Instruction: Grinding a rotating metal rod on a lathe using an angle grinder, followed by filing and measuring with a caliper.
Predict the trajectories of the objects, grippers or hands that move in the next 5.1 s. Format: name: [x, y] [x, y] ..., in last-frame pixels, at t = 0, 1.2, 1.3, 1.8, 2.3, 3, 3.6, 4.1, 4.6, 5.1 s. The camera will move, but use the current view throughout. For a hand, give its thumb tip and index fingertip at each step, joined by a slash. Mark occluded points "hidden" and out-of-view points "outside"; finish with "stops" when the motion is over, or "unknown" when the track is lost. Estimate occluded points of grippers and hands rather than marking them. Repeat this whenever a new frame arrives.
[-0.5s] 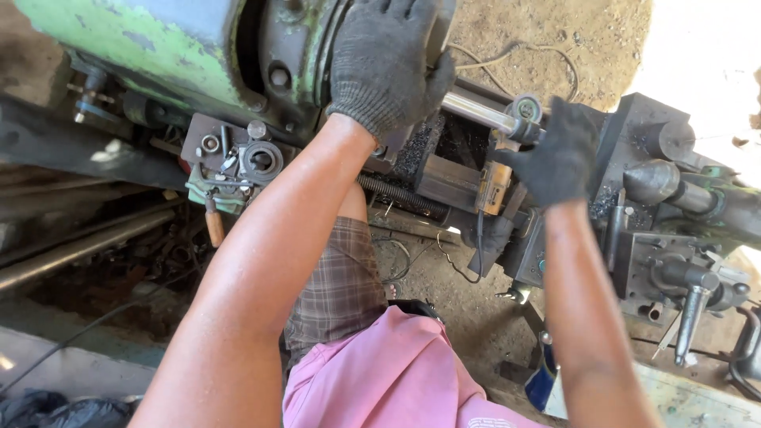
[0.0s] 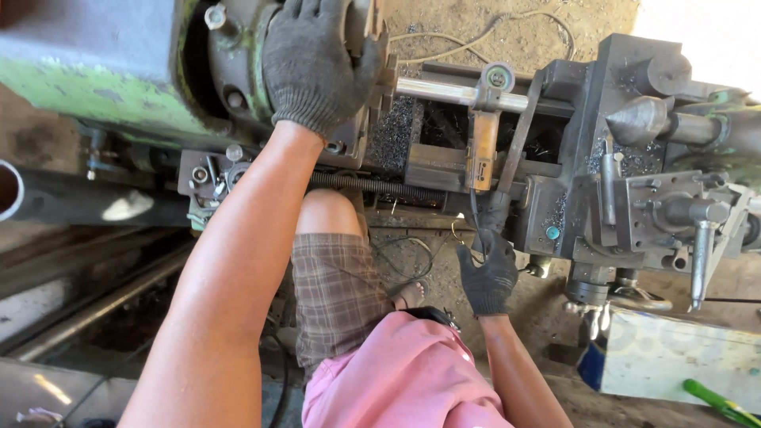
long flat metal file with dark handle: [514, 155] [556, 142] [570, 144] [512, 146] [487, 142] [493, 143] [412, 139] [414, 140] [451, 135] [545, 146]
left hand: [372, 32]/outside [368, 30]/[360, 5] [370, 33]/outside [373, 42]/outside [370, 46]/outside [370, 45]/outside stops
right hand: [461, 244]/[483, 235] [508, 211]/[533, 212] [523, 202]/[548, 200] [474, 208]/[484, 195] [449, 212]/[454, 205] [448, 210]/[456, 202] [387, 212]/[392, 208] [395, 212]/[397, 204] [418, 201]/[420, 196] [476, 219]/[495, 206]

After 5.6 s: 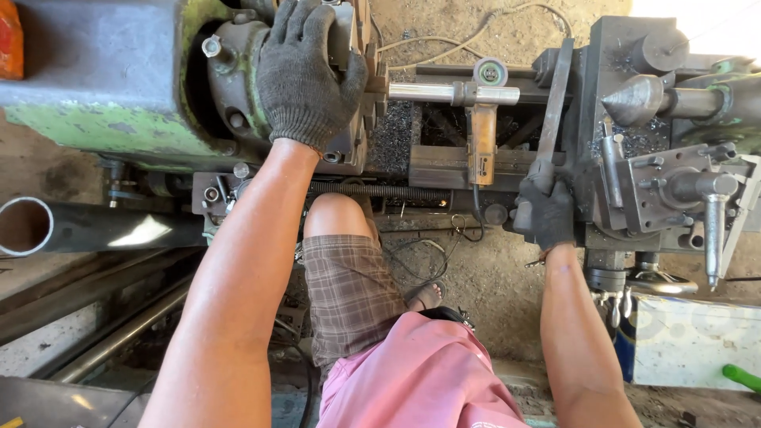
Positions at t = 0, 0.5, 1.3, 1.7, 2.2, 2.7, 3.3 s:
long flat metal file with dark handle: [548, 136] [535, 131] [526, 99] stops
yellow angle grinder: [483, 131] [483, 131] [473, 141] [462, 141] [467, 133] [464, 126] [478, 122]
left hand: [356, 53]/[332, 14] [351, 49]/[332, 9] [353, 50]/[329, 6] [352, 48]/[328, 7] [352, 49]/[329, 7] [353, 51]/[324, 3] [239, 263]/[212, 249]
right hand: [524, 181]/[535, 184] [514, 182]/[539, 187] [449, 105]/[453, 72] [467, 89]/[457, 88] [458, 105]/[461, 95] [467, 109]/[465, 83] [451, 145]/[491, 135]

